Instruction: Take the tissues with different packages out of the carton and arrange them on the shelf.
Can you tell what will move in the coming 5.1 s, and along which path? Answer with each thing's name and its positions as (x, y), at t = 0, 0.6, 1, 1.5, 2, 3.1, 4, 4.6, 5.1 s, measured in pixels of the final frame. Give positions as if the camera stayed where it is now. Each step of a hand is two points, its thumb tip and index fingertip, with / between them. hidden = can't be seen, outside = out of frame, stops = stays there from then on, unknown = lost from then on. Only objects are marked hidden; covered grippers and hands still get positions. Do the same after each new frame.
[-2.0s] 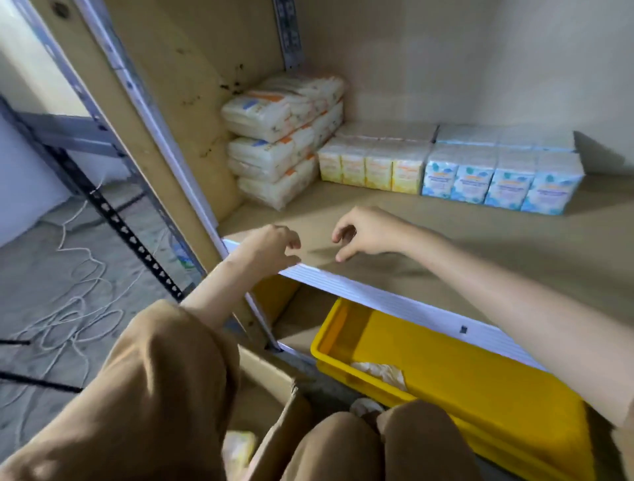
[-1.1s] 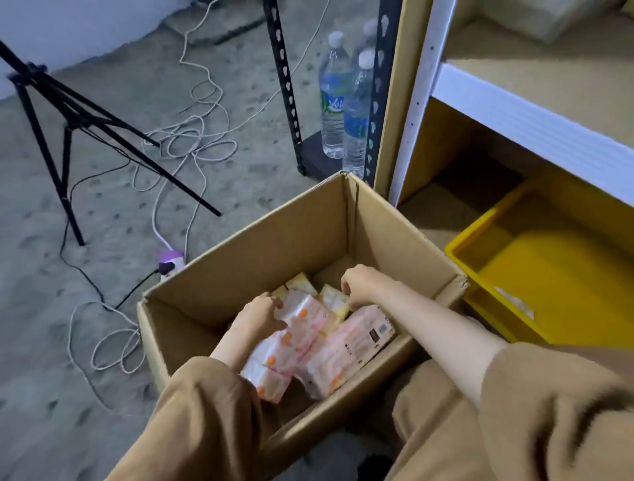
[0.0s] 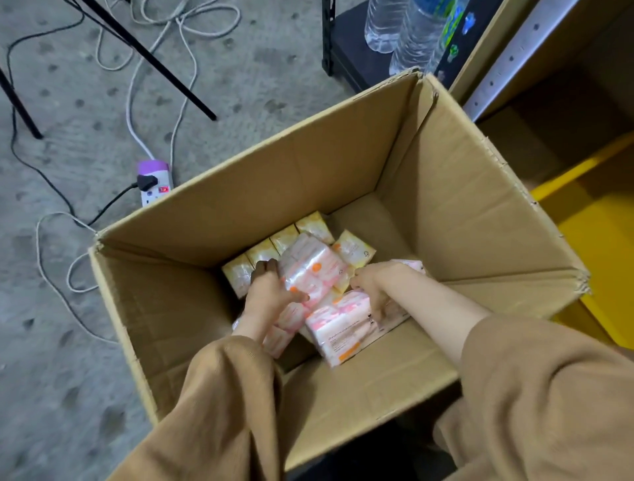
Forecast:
pink tissue multipack: (295, 293) (296, 292) (298, 290) (296, 289) (270, 268) hidden outside outside outside
pink tissue multipack: (365, 313) (372, 309) (376, 304) (388, 295) (449, 255) hidden hidden hidden hidden
left hand: (309, 296)/(280, 268) (310, 297)/(280, 266) (310, 295)/(279, 261) (309, 300)/(282, 279) (296, 286)/(264, 240) unknown
right hand: (376, 322)/(358, 290) (380, 312)/(382, 288) (398, 316)/(359, 277) (399, 315)/(393, 283) (440, 296)/(462, 245) unknown

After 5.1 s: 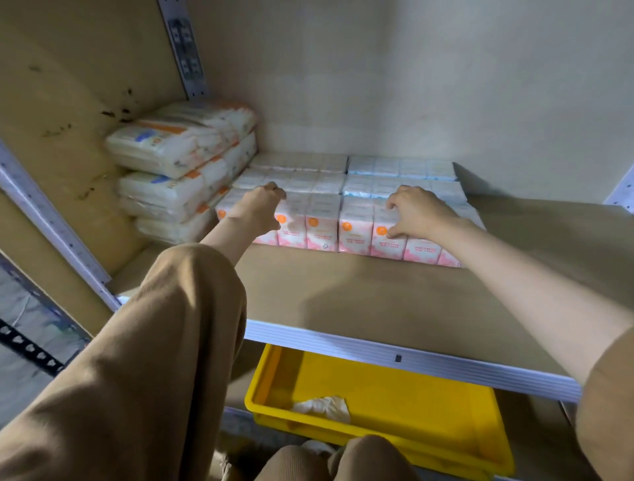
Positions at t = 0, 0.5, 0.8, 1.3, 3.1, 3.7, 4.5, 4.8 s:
pink tissue multipack: (408, 232) (388, 216) stops
yellow tissue multipack: outside outside outside outside outside outside (229, 267) (264, 268)
yellow tissue multipack: outside outside outside outside outside outside (437, 295) (456, 294)
left hand: (277, 222)/(282, 193) (155, 400)/(159, 370) outside outside outside outside (231, 311)/(226, 219) (251, 296)/(276, 233)
right hand: (388, 233)/(391, 209) (193, 390)/(191, 363) outside outside outside outside (446, 325)/(470, 268) (476, 322)/(498, 286)

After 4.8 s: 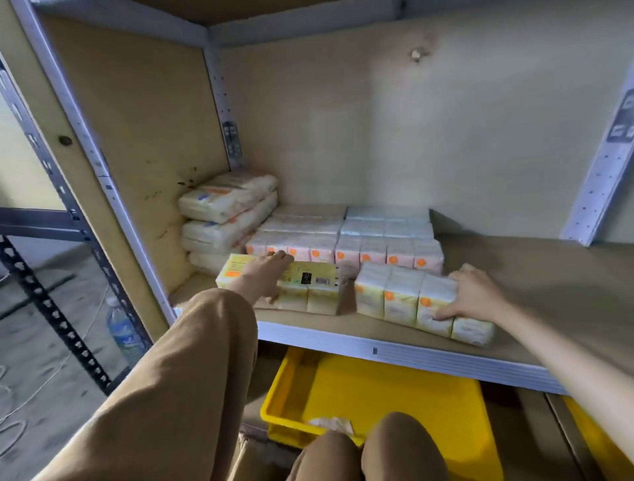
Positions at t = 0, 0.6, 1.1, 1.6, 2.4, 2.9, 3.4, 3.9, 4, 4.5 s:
yellow tissue multipack: (280, 283) (289, 282) (282, 263) (298, 253) (285, 281) (277, 270) stops
yellow tissue multipack: (421, 303) (420, 297) (423, 296) (423, 296) (422, 294) (381, 279) (376, 279) stops
left hand: (271, 301)/(290, 258) (335, 294)/(358, 275) (334, 274)/(341, 269) (269, 227)/(258, 208) (283, 290)/(289, 259) (274, 281)/(280, 253) (281, 259)/(279, 244) (294, 239)/(294, 239) (289, 239)/(291, 238) (299, 225)/(299, 224)
right hand: (428, 317)/(448, 294) (404, 303)/(406, 273) (410, 299)/(407, 270) (411, 299)/(407, 266) (403, 304)/(404, 270) (367, 284)/(365, 258) (356, 256)/(367, 246) (366, 252)/(382, 246) (360, 253)/(376, 246) (372, 230)/(381, 221)

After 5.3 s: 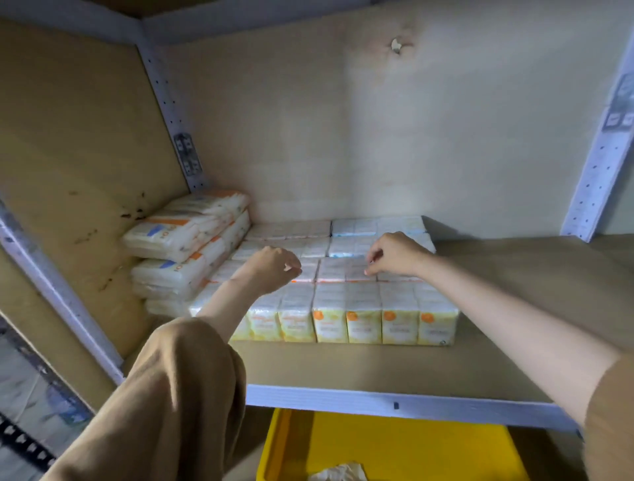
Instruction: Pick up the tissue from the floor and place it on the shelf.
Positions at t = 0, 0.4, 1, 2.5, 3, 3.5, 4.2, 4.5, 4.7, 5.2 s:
small blue tissue packet: hidden hidden outside outside outside outside (519, 363) (523, 361) (513, 348) (504, 327)
small blue tissue packet: hidden hidden outside outside outside outside (578, 374) (577, 370) (563, 354) (538, 329)
left hand: (297, 266)/(298, 265) (369, 376)/(366, 360) outside outside outside outside/(501, 478) (510, 359)/(499, 377) (520, 367)/(514, 340) (515, 364)/(506, 336) (501, 338)/(496, 315)
right hand: (362, 271)/(367, 263) (411, 405)/(408, 377) outside outside outside outside (587, 369)/(601, 383) (574, 389)/(565, 361) (570, 370)/(550, 343) (548, 341)/(531, 319)

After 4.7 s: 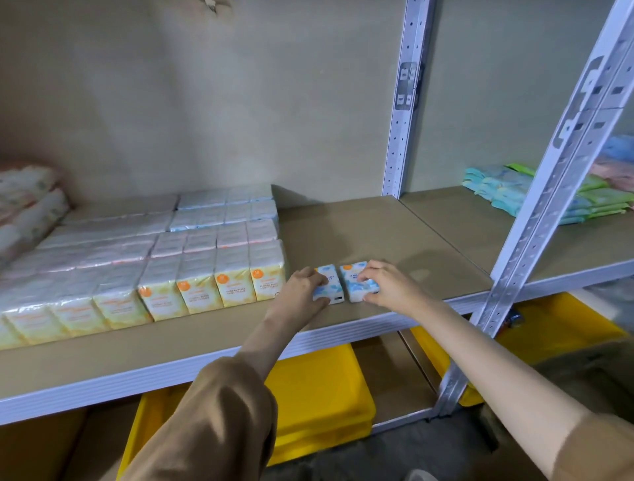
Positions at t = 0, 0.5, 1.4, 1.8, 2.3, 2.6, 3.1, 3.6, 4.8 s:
small blue tissue packet: (328, 284) (326, 270) (319, 265) stops
small blue tissue packet: (359, 281) (348, 266) stops
small blue tissue packet: outside outside outside outside outside outside outside (332, 448) (331, 300)
small blue tissue packet: outside outside outside outside outside outside outside (362, 453) (365, 293)
left hand: (327, 296)/(325, 276) (322, 278)/(321, 262) (332, 319)/(333, 303) (331, 433)/(332, 416) outside outside outside (328, 451)/(318, 444) (328, 293)/(318, 313)
right hand: (364, 291)/(355, 275) (355, 274)/(346, 260) (361, 322)/(355, 310) (355, 448)/(352, 431) outside outside outside (361, 463)/(366, 460) (367, 293)/(381, 303)

